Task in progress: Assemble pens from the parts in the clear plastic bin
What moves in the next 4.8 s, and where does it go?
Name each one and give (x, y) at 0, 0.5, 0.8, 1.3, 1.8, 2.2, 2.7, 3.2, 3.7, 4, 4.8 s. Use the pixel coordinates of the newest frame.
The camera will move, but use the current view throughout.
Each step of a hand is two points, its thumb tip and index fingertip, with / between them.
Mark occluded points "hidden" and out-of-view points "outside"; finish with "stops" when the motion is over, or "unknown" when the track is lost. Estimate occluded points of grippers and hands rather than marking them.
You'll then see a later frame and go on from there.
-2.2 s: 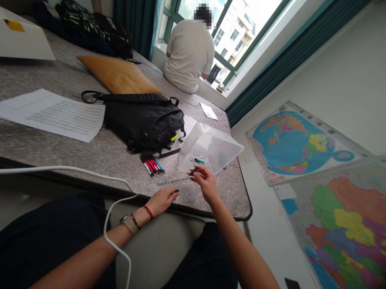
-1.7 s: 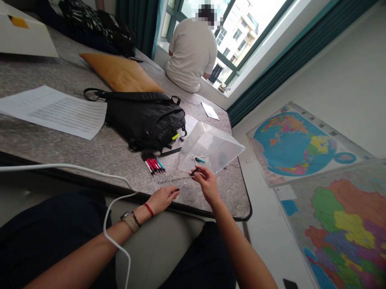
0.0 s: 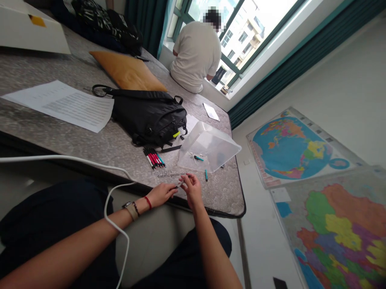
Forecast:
white pen with black ends: (179, 185) (181, 187) (182, 190) (182, 189) (182, 190) (183, 188) (188, 188) (187, 187) (187, 187) (186, 186) (188, 197)
left hand: (178, 191)/(174, 197) (177, 193)/(175, 198) (178, 194)/(175, 199) (177, 195)/(175, 199) (177, 196)/(175, 200) (178, 195)/(175, 199) (179, 191)/(181, 189) (180, 191)/(183, 187) (179, 190)/(182, 187) (178, 190)/(181, 187) (178, 201)/(179, 204)
right hand: (186, 179)/(187, 177) (190, 182)/(190, 176) (189, 182)/(191, 180) (190, 183)/(191, 183) (190, 183)/(189, 181) (192, 185)/(190, 185) (197, 185)/(195, 185) (194, 184)/(193, 185) (195, 183)/(194, 183) (195, 183)/(194, 184) (197, 192)/(196, 191)

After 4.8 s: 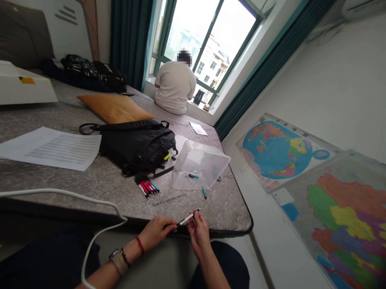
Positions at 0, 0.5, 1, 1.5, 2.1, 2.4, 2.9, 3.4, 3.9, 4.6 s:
white pen with black ends: (188, 218) (174, 216) (170, 206) (170, 204) (171, 203) (173, 212) (173, 217) (172, 217) (172, 216) (174, 219)
left hand: (177, 225)/(179, 229) (178, 226)/(174, 227) (175, 212)/(174, 208) (174, 208)/(174, 205) (173, 209)/(174, 206) (174, 219)/(176, 214) (174, 224)/(172, 226) (174, 224)/(172, 225) (173, 224)/(174, 222) (173, 225)/(176, 221)
right hand: (196, 210)/(195, 210) (179, 210)/(177, 209) (192, 179)/(190, 178) (186, 174)/(184, 176) (181, 186)/(182, 186) (181, 197)/(184, 196) (180, 206)/(181, 205) (179, 207)/(181, 205) (178, 207)/(179, 205) (184, 209)/(180, 207)

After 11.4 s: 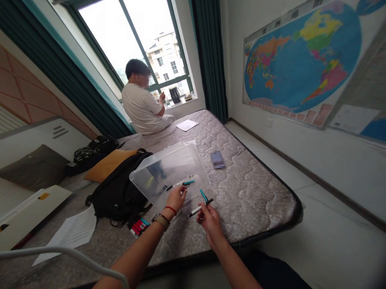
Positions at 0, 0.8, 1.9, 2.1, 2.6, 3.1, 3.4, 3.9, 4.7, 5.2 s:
white pen with black ends: (198, 209) (203, 206) (200, 207) (201, 207) (200, 207) (199, 208) (198, 210) (200, 210) (188, 221) (189, 220)
left hand: (186, 191)/(187, 191) (189, 187)/(188, 188) (179, 183)/(180, 183) (184, 182)/(184, 181) (181, 179)/(182, 180) (185, 180)/(184, 182) (186, 182)/(184, 182) (185, 216)/(184, 215) (183, 231)/(184, 228) (183, 231)/(184, 227)
right hand: (202, 203)/(199, 205) (207, 200)/(203, 202) (204, 201)/(201, 203) (204, 201)/(201, 204) (204, 201)/(200, 204) (203, 201)/(199, 204) (202, 202)/(198, 205) (203, 202)/(200, 205) (188, 214)/(187, 216) (189, 214)/(189, 217)

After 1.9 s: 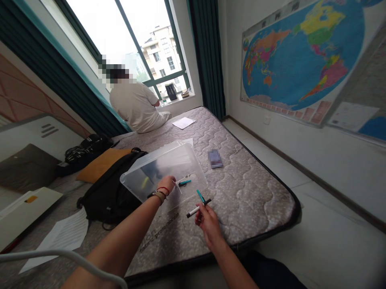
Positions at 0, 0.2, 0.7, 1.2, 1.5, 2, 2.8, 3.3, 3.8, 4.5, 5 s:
white pen with black ends: (197, 210) (197, 209) (196, 210) (195, 211) (194, 213) (196, 212) (184, 224) (184, 223) (185, 226) (187, 228) (183, 226)
left hand: (174, 184)/(176, 183) (180, 182)/(181, 181) (177, 180)/(178, 181) (181, 180)/(180, 182) (182, 183)/(180, 182) (181, 219)/(180, 218) (178, 235)/(180, 231) (179, 235)/(179, 230) (180, 238)/(179, 231) (180, 241)/(179, 233) (179, 238)/(177, 232)
right hand: (200, 203)/(197, 205) (200, 203)/(197, 206) (200, 203)/(196, 206) (199, 203)/(195, 207) (199, 204)/(194, 208) (199, 205)/(196, 208) (184, 217)/(183, 219) (184, 217)/(184, 220) (183, 221)/(188, 224) (183, 220)/(189, 230) (189, 213)/(189, 203)

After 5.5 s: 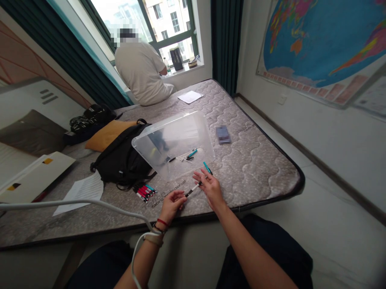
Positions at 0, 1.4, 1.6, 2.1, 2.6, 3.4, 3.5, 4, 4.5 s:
white pen with black ends: (193, 189) (192, 187) (192, 187) (192, 188) (193, 188) (193, 188) (192, 189) (179, 188) (134, 206)
left hand: (188, 198)/(184, 193) (187, 196)/(183, 193) (186, 196)/(182, 193) (187, 197)/(183, 194) (186, 196)/(183, 193) (187, 199)/(185, 196) (188, 199)/(185, 196) (183, 205)/(181, 202) (133, 211)/(138, 216)
right hand: (202, 174)/(201, 170) (200, 177)/(201, 177) (200, 176)/(200, 176) (197, 178)/(199, 178) (202, 175)/(201, 177) (197, 178)/(197, 181) (197, 178)/(197, 182) (192, 183)/(196, 174) (199, 178)/(197, 180)

